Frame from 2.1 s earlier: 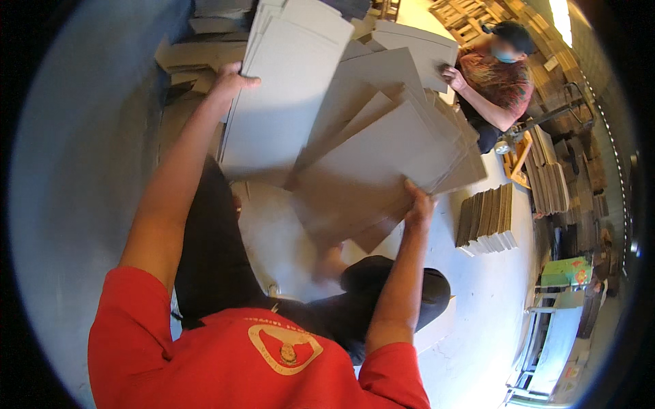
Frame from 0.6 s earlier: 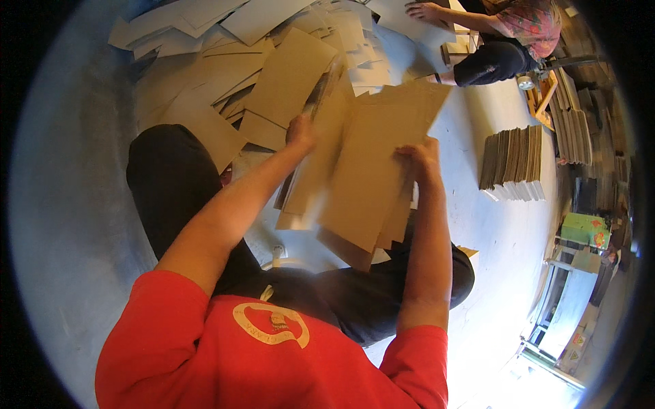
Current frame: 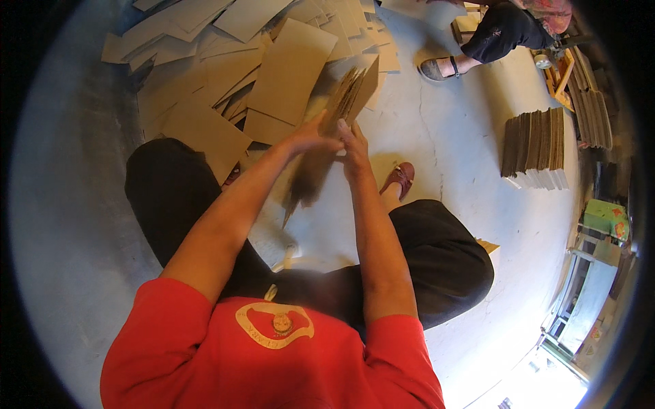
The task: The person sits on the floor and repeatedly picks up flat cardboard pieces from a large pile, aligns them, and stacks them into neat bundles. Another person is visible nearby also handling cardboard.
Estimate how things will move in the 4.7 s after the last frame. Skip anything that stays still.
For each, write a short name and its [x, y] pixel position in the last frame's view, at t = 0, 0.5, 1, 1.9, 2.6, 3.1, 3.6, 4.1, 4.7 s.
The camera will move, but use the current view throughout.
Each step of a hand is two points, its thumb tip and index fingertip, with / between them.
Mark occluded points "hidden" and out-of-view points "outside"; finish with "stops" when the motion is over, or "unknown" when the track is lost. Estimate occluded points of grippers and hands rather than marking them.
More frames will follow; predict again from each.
bundle of cardboard sheets: [330, 133] [320, 133] [319, 135] [330, 148] [323, 148] [339, 152] [332, 161] [329, 155] [320, 93]
small cardboard sheet: hidden hidden [474, 82] [361, 89] stops
left hand: [342, 147]/[325, 110] [326, 158]/[307, 113] [317, 154]/[303, 112] [311, 173]/[316, 138] [313, 175]/[310, 131] [318, 168]/[322, 152] [311, 169]/[315, 157] [296, 118]/[291, 112] [223, 124]/[219, 118]
right hand: [340, 123]/[346, 119] [335, 110]/[345, 115] [531, 76]/[526, 86] [389, 135]/[407, 138] [356, 122]/[379, 107] [335, 135]/[347, 118] [328, 166]/[334, 144] [344, 152]/[335, 143] [352, 124]/[361, 98]

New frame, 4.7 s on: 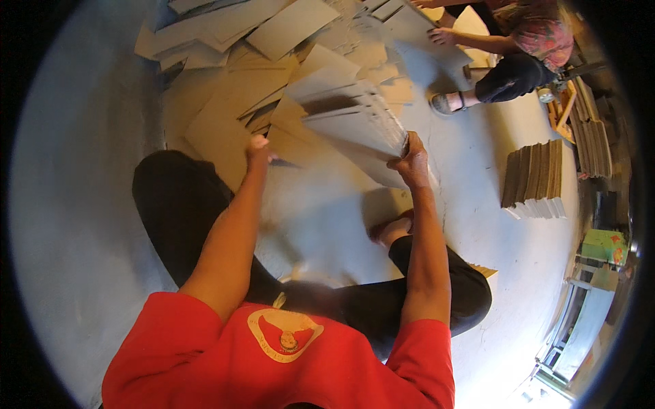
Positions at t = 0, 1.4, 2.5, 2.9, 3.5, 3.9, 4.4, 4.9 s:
bundle of cardboard sheets: [363, 133] [409, 175] [404, 183] [409, 176] [364, 191] stops
left hand: [273, 147]/[269, 141] [374, 191]/[378, 155] [380, 190]/[376, 156] [379, 192]/[379, 165] [360, 198]/[361, 180] [350, 209]/[353, 197] [350, 210]/[352, 185] [343, 211]/[345, 190]
right hand: [387, 163]/[397, 140] [459, 186]/[491, 140] [372, 200]/[389, 149] [394, 177]/[397, 144] [497, 213]/[511, 188] [505, 204]/[523, 175] [371, 192]/[368, 178] [375, 190]/[372, 187]

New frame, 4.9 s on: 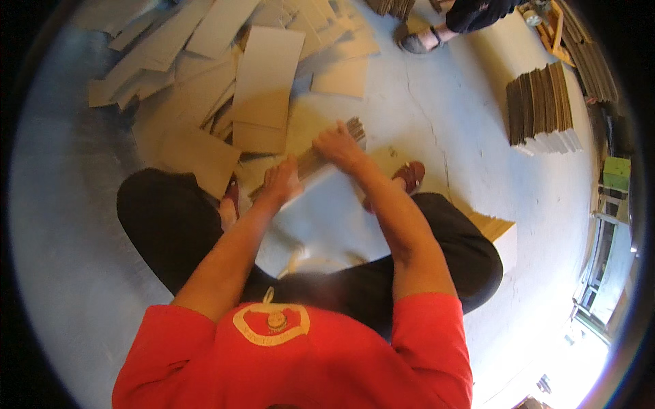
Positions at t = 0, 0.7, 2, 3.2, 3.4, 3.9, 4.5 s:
bundle of cardboard sheets: [310, 162] [315, 160] [334, 142] [334, 140] [340, 138] [311, 157] [301, 159]
left hand: [296, 186]/[291, 164] [303, 178]/[298, 162] [303, 169]/[296, 140] [314, 165]/[301, 135] [321, 159]/[310, 131] [312, 162]/[307, 150] [297, 174]/[293, 157]
right hand: [323, 152]/[320, 149] [310, 166]/[305, 158] [348, 166]/[350, 141] [344, 100]/[357, 101] [357, 99]/[364, 95] [490, 202]/[497, 184] [465, 213]/[469, 193]

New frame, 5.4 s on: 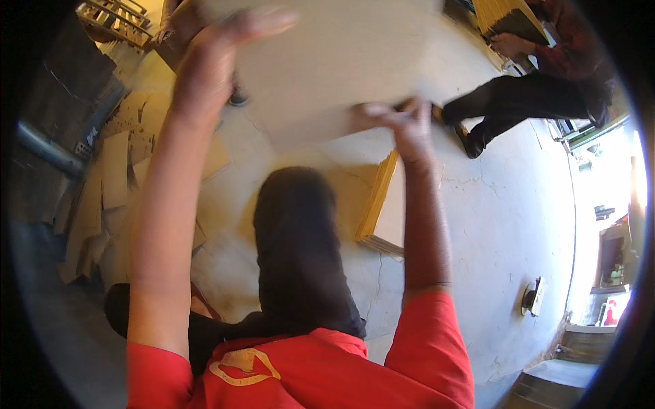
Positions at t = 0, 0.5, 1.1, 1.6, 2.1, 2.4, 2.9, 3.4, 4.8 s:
bundle of cardboard sheets: [327, 66] [446, 189] [430, 195] [428, 197] [424, 196] [421, 190] [374, 225] hidden hidden
long cardboard sheet: [163, 193] [163, 193] [163, 193] [163, 193] [163, 193] [163, 193] [163, 193] [163, 193] [174, 210]
left hand: [269, 29]/[279, 18] [342, 220]/[344, 185] [320, 222]/[339, 202] [325, 224]/[344, 203] [334, 218]/[329, 218] [328, 233]/[330, 218] [107, 244]/[103, 234] [191, 328]/[182, 335] [176, 244]/[177, 239]
right hand: [372, 112]/[397, 73] [458, 242]/[461, 240] [445, 238]/[445, 236] [442, 237]/[442, 235] [440, 233]/[440, 236] [437, 228]/[441, 230] [328, 109]/[327, 91] [209, 183]/[226, 170] [188, 222]/[184, 216]

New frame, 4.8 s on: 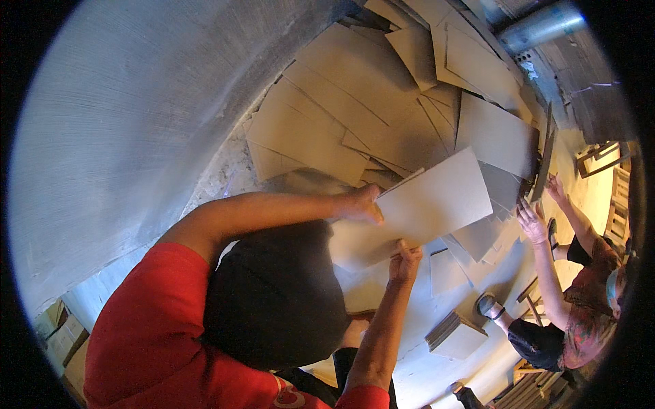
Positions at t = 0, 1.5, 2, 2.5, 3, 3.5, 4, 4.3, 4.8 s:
long cardboard sheet: [420, 208] [369, 145] [361, 115] [376, 100] [373, 105] [379, 152] [369, 190] [359, 203] [362, 199]
left hand: [380, 226]/[384, 212] [339, 123]/[362, 91] [321, 137]/[337, 99] [330, 125]/[343, 90] [342, 125]/[360, 105] [346, 173]/[375, 161] [337, 219]/[357, 209] [360, 154]/[375, 141] [371, 162]/[370, 143]
right hand: [399, 240]/[408, 230] [316, 175]/[325, 172] [346, 188]/[345, 185] [358, 151]/[359, 145] [350, 152]/[356, 145] [357, 199]/[360, 193] [318, 228]/[326, 219] [297, 245]/[308, 234] [332, 242]/[328, 233]

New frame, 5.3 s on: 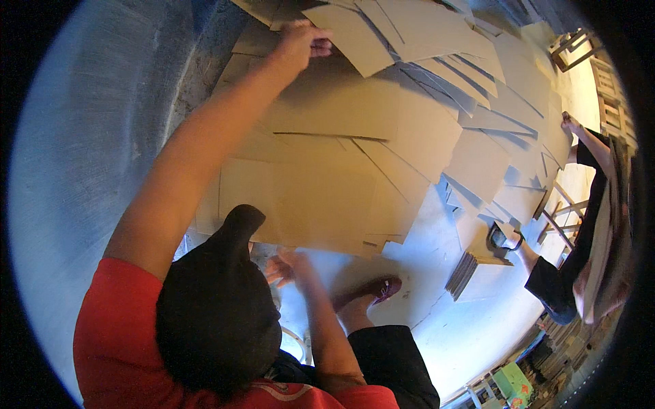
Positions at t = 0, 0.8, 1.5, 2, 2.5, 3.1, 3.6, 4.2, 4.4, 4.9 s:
brown cardboard sheet: [348, 39] [301, 128] hidden hidden hidden hidden hidden hidden hidden hidden
brown cardboard sheet: hidden [432, 111] [373, 178] [320, 182] [320, 182] hidden hidden hidden hidden hidden
brown cardboard sheet: hidden hidden [377, 89] [377, 89] [405, 110] [339, 153] [335, 174] [328, 186] stops
overlapping cardboard sheets: hidden hidden hidden hidden hidden hidden hidden [357, 82] [362, 84] [403, 130]
left hand: [327, 29]/[325, 29] [276, 82]/[273, 44] [287, 75]/[288, 76] [339, 108]/[320, 94] [367, 100]/[364, 96] [239, 145]/[225, 152] [305, 136]/[313, 86] [305, 125]/[312, 88] [326, 79]/[360, 70] [377, 90]/[395, 82]
right hand: [278, 251]/[270, 260] [423, 135]/[423, 140] [303, 217]/[299, 220] [278, 268]/[275, 267] [293, 254]/[291, 246] [290, 255]/[289, 253] [290, 250]/[287, 241] [298, 257]/[299, 246] [297, 261]/[298, 257] [315, 262]/[314, 257]

